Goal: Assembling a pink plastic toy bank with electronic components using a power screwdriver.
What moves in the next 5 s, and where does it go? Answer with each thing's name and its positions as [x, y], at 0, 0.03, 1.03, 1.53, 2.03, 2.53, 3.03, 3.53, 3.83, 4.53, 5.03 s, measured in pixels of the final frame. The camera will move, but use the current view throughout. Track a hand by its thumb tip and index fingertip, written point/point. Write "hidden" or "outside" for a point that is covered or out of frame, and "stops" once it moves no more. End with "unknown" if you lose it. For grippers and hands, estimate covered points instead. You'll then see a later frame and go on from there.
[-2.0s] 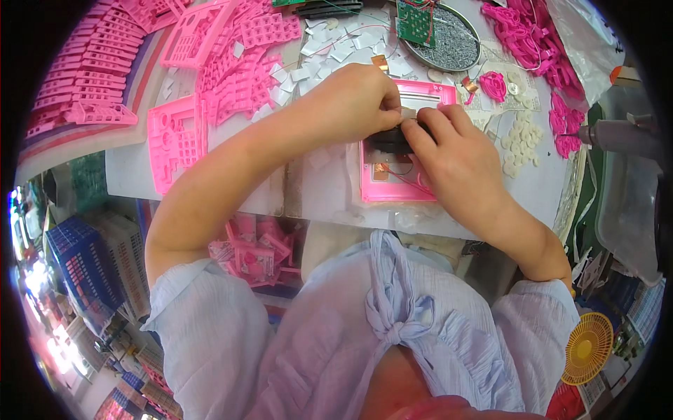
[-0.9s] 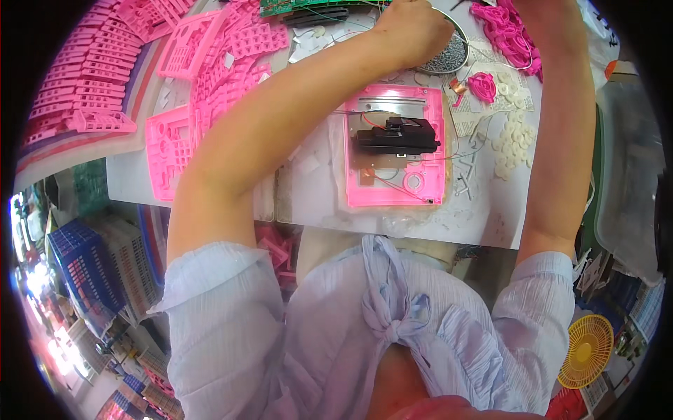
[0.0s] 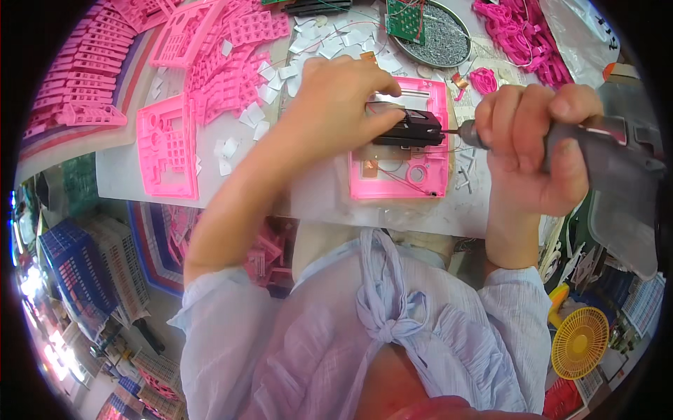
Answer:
gray power screwdriver: [589, 152] [591, 150] [558, 148] [544, 145] [537, 78] [605, 50] [566, 3] [562, 113] [542, 115] [542, 105] [577, 73]
left hand: [395, 112]/[387, 94] [394, 114]/[387, 97] [384, 151]/[386, 117] [388, 151]/[386, 118] [386, 154]/[389, 122] [393, 149]/[391, 99] unknown
right hand: [573, 165]/[559, 95] [575, 162]/[560, 94] [494, 143]/[477, 79] [451, 134]/[449, 88] [482, 113]/[449, 34] [573, 49]/[521, 2] [468, 10]/outside [453, 98]/[441, 46] [427, 108]/[423, 62] [441, 102]/[442, 70] [511, 62]/outside

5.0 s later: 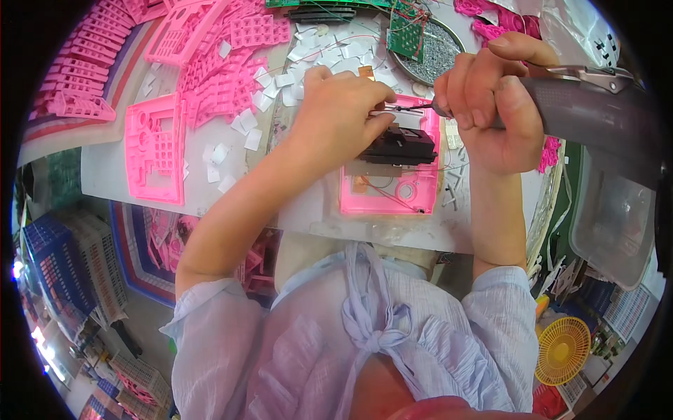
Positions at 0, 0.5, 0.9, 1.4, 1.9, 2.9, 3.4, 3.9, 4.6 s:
gray power screwdriver: [578, 113] [576, 121] [572, 116] [554, 112] [555, 121] [605, 82] stops
black plastic roller module: [397, 147] [397, 147] [397, 147] [397, 147] [397, 147] [397, 147] [390, 149] [395, 148] [383, 152]
left hand: [386, 119]/[386, 103] [378, 111]/[375, 107] [376, 117]/[382, 112] [381, 125]/[381, 118] [383, 125]/[381, 118] [374, 121]/[372, 116] [373, 123]/[376, 121] [370, 124]/[373, 119] [360, 139]/[372, 133]
right hand: [517, 97]/[496, 30] [514, 104]/[498, 44] [514, 92]/[498, 38] [463, 94]/[457, 61] [469, 101]/[465, 68] [469, 125]/[519, 93] [399, 141]/[401, 101] [414, 160]/[422, 124] [397, 168]/[393, 133]

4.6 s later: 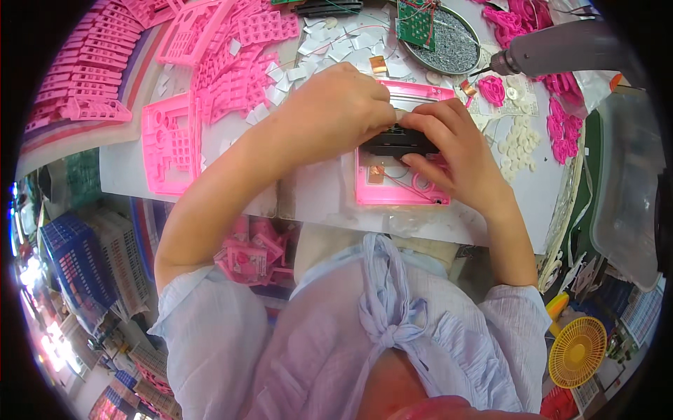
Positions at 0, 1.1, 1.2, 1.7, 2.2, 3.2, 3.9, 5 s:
gray power screwdriver: [563, 50] [563, 50] [563, 50] outside hidden [613, 163] [561, 148] [570, 24]
black plastic roller module: [397, 141] [392, 141] [396, 140] [424, 143] [424, 143] [411, 143] [396, 138] [406, 104]
left hand: [374, 128]/[387, 122] [384, 121]/[375, 114] [383, 122]/[372, 115] outside unknown
right hand: [413, 157]/[407, 121] [418, 154]/[408, 129] [425, 154]/[420, 122] outside [548, 27]/[537, 19] [569, 149]/[571, 82] [459, 123]/[465, 76] [423, 104]/[420, 86]

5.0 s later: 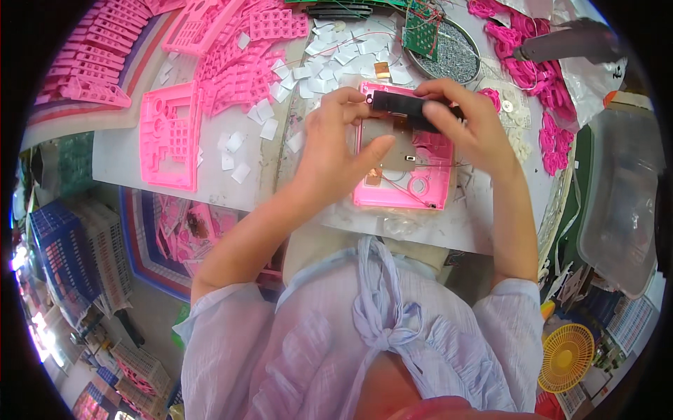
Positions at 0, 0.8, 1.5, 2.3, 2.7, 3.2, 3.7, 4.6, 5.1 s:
gray power screwdriver: [570, 44] [570, 44] [570, 44] [611, 98] [615, 152] [611, 173] [567, 89] [608, 76] [608, 76]
black plastic roller module: [412, 109] [412, 108] [420, 106] [442, 103] [442, 103] [442, 103] [436, 107] [161, 237] hidden
pink toy bank panel with wiring: [405, 152] [410, 157] [409, 153] [428, 166] [428, 166] [428, 166] [413, 156] [183, 271] hidden
small bundle of magenta loops: [490, 99] [490, 99] [490, 99] [490, 99] [490, 99] [490, 99] [491, 100] [492, 103] [420, 158]
left hand: [384, 141]/[364, 96] [389, 147]/[390, 105] [380, 138]/[387, 103] [456, 57]/[445, 42] [439, 125]/[442, 119] [434, 152]/[433, 144] [412, 120]/[417, 101] [163, 253]/[154, 228] [385, 218]/[399, 185]
right hand: [424, 111]/[422, 94] [432, 123]/[414, 92] [479, 95]/[463, 68] [566, 90]/[555, 26] [570, 135]/[569, 73] [579, 172]/[571, 96] [485, 61]/[490, 47] [490, 96]/[487, 85] [428, 148]/[433, 144]

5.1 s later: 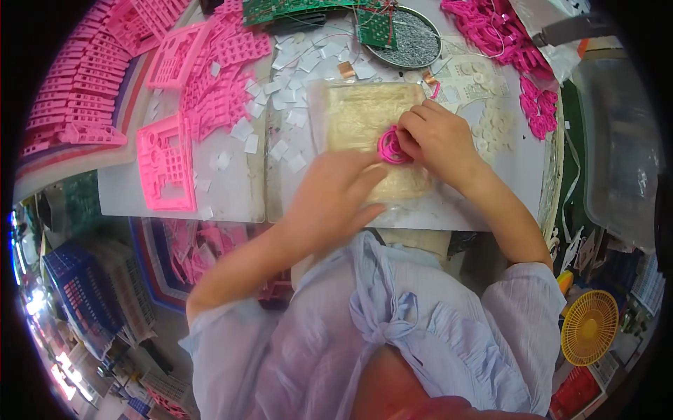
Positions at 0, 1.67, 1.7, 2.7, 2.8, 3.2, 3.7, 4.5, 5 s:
small bundle of magenta loops: [394, 145] [439, 122] [437, 122] [407, 143] [405, 146] [395, 148] [395, 148] [395, 148] hidden
pink toy bank panel with cutouts: [179, 57] [179, 57] [179, 57] [179, 57] [179, 57] [179, 57] [179, 57] [203, 26] [378, 153]
left hand: [371, 209]/[377, 174] [210, 275]/[207, 277] [205, 278]/[203, 279] [181, 273]/[168, 282] [143, 260]/[126, 265] [201, 96]/[198, 88] [255, 167]/[251, 159] [202, 103]/[192, 85] [347, 160]/[298, 83]
right hand: [402, 134]/[407, 130] [439, 105]/[444, 105] [440, 106]/[444, 105] [416, 131]/[414, 120] [416, 135]/[414, 121] [483, 153]/[484, 145] [445, 164]/[444, 158] [449, 163]/[450, 134] [484, 164]/[476, 130]

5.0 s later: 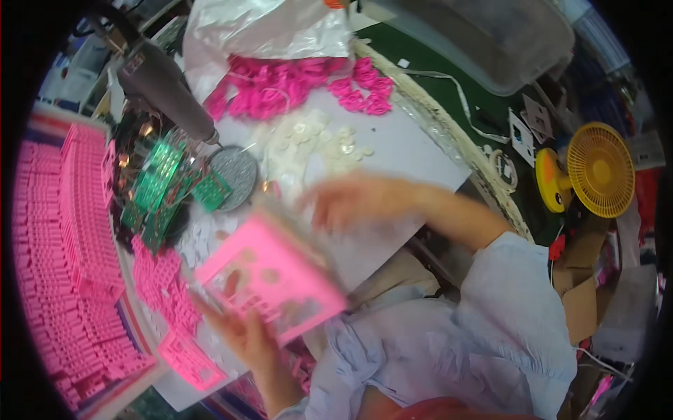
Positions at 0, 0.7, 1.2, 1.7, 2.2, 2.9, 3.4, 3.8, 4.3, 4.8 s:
pink toy bank panel with cutouts: [271, 278] [254, 268] [271, 219] [234, 270] [242, 265] [252, 267] [251, 280] [236, 275] [239, 281] [210, 286]
printed Hello Kitty faceplate: hidden [532, 108] [308, 305] [239, 274] [233, 291] [251, 288] [260, 297] [243, 284] [243, 300] [215, 294]
left hand: [251, 306]/[195, 287] [236, 298]/[218, 278] [292, 288]/[281, 255] [252, 298]/[192, 293] [263, 296]/[184, 294] [277, 290]/[208, 285] [221, 298]/[197, 292] [187, 308]/[199, 289] [205, 321]/[205, 307] [192, 321]/[182, 306]
right hand: [332, 215]/[309, 196] [528, 117]/[534, 114] [312, 280]/[282, 285] [260, 289]/[239, 259] [258, 288]/[237, 245] [267, 302]/[238, 255] [269, 290]/[233, 259] [289, 285]/[267, 266] [317, 308]/[293, 281] [495, 115]/[492, 96]

